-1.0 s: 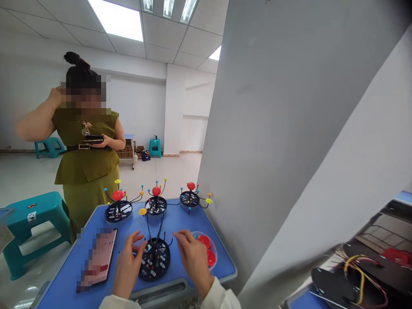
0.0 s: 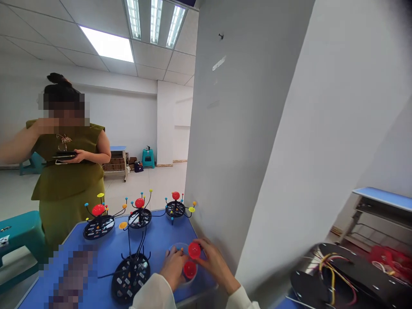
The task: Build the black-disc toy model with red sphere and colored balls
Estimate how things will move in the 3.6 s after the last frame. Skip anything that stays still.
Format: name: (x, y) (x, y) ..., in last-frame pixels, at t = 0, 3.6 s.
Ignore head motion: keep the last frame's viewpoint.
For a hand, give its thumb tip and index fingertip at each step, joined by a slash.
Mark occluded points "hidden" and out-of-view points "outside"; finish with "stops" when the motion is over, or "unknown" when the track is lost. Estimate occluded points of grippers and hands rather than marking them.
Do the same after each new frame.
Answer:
red sphere half: (194, 250) (180, 303)
right hand: (229, 257)/(222, 242) (214, 308)/(214, 280)

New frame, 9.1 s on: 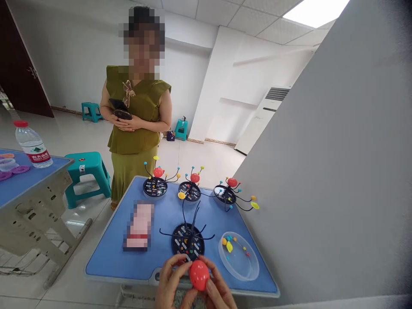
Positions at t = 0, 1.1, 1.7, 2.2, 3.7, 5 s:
black disc base with wire arms: (188, 242) (185, 257) (185, 258) (184, 249) (191, 253) (192, 262)
red sphere half: (202, 276) (193, 239) (190, 244) (189, 239) (194, 240) (194, 240)
red sphere half: (196, 275) (188, 241) (184, 246) (184, 240) (191, 242) (191, 242)
tiny yellow ball: (235, 239) hidden hidden hidden (209, 230) (179, 244)
left hand: (222, 280)/(219, 258) (220, 255)/(225, 253) (220, 254)/(225, 254) (219, 255)/(224, 254) (214, 223)/(218, 219) (217, 221)/(222, 226)
right hand: (243, 276)/(232, 252) (230, 222)/(229, 218) (228, 228)/(225, 218) (230, 230)/(225, 213) (244, 216)/(238, 213) (216, 222)/(218, 222)

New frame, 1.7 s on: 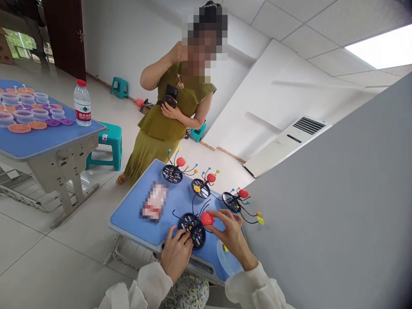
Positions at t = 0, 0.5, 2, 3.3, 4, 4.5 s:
black disc base with wire arms: (192, 231) (193, 223) (200, 228) (199, 236) (200, 223) (200, 219)
red sphere half: (205, 219) (208, 214) (213, 216) stops
tiny yellow ball: hidden hidden (231, 211) (201, 215) (208, 206) (208, 206)
left hand: (222, 239)/(226, 241) (222, 239)/(226, 240) (225, 211)/(228, 209) (227, 211)/(229, 217) (226, 211)/(226, 212) (221, 224)/(218, 218)
right hand: (238, 219)/(237, 210) (241, 221)/(239, 206) (260, 213)/(251, 210) (228, 211)/(229, 211) (261, 201)/(254, 200) (278, 251)/(272, 254)

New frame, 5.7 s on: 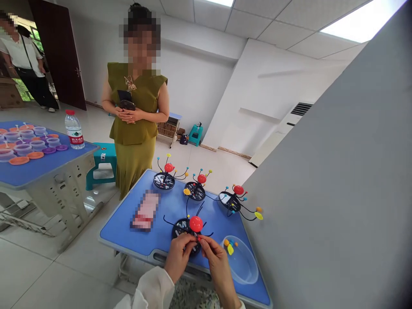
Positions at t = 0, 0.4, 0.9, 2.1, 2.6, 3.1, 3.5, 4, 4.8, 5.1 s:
black disc base with wire arms: (186, 237) (186, 236) (186, 231) (186, 227) (186, 226) (186, 228) (185, 230) (185, 232) (186, 228) (188, 223)
tiny red ball: (199, 239) (198, 239) (197, 236) (194, 226) stops
small orange ball: hidden hidden hidden hidden (237, 246) (221, 247) (216, 243) (202, 241) (202, 240) (204, 234)
left hand: (227, 237)/(230, 243) (227, 237)/(231, 245) (224, 238)/(228, 246) (207, 258)/(209, 249) (220, 255)/(222, 240) (225, 245)/(228, 244) (223, 246)/(226, 246) (227, 245)/(231, 251) (224, 246)/(228, 247) (222, 246)/(224, 245)
right hand: (234, 236)/(227, 234) (232, 238)/(227, 237) (230, 239)/(222, 240) (276, 244)/(269, 243) (262, 254)/(255, 244) (249, 255)/(246, 247) (245, 247)/(240, 242) (234, 243)/(229, 242) (227, 245)/(223, 244) (225, 247)/(220, 241)

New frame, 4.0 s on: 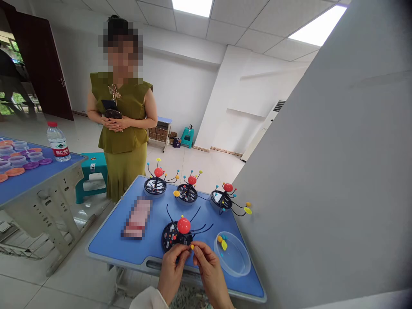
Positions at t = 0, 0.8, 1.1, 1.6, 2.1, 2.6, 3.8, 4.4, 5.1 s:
black disc base with wire arms: (177, 239) (179, 235) (180, 230) (182, 229) (177, 229) (172, 233) (170, 237) (171, 233) (169, 242)
small orange ball: (192, 246) (192, 244) (195, 239) (164, 234) stops
small teal ball: hidden hidden hidden hidden (237, 238) (207, 250) (180, 237) (185, 233) (177, 239)
right hand: (226, 245)/(222, 244) (219, 248)/(215, 247) (217, 249)/(212, 244) (260, 254)/(253, 253) (258, 243)/(252, 239) (232, 247)/(227, 244) (213, 232)/(207, 237) (214, 234)/(212, 235) (213, 232)/(210, 231)

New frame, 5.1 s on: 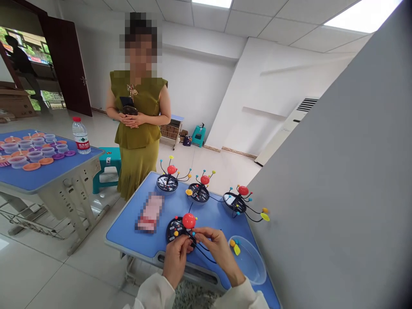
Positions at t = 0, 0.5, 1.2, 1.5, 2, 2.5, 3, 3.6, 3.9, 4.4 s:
black disc base with wire arms: (181, 235) (181, 235) (181, 235) (182, 233) (187, 228) (186, 226) (185, 224) (191, 223) (189, 224) (185, 232)
small teal ball: (194, 234) (192, 234) (189, 234) (188, 235) (194, 224) stops
small teal ball: hidden hidden hidden hidden hidden hidden hidden (237, 230) (230, 240) (197, 257)
left hand: (219, 236)/(225, 243) (219, 236)/(225, 241) (219, 236)/(225, 244) (219, 236)/(225, 241) (218, 239)/(222, 239) (212, 265)/(217, 251) (203, 261)/(210, 248) (215, 260)/(224, 252) (219, 262)/(227, 260) (224, 262)/(231, 264)
right hand: (226, 232)/(222, 229) (224, 231)/(223, 230) (224, 231)/(221, 234) (222, 232)/(221, 238) (268, 216)/(262, 213) (265, 241)/(263, 242) (272, 242)/(265, 240) (275, 242)/(267, 240) (268, 252)/(258, 243) (233, 258)/(227, 258)

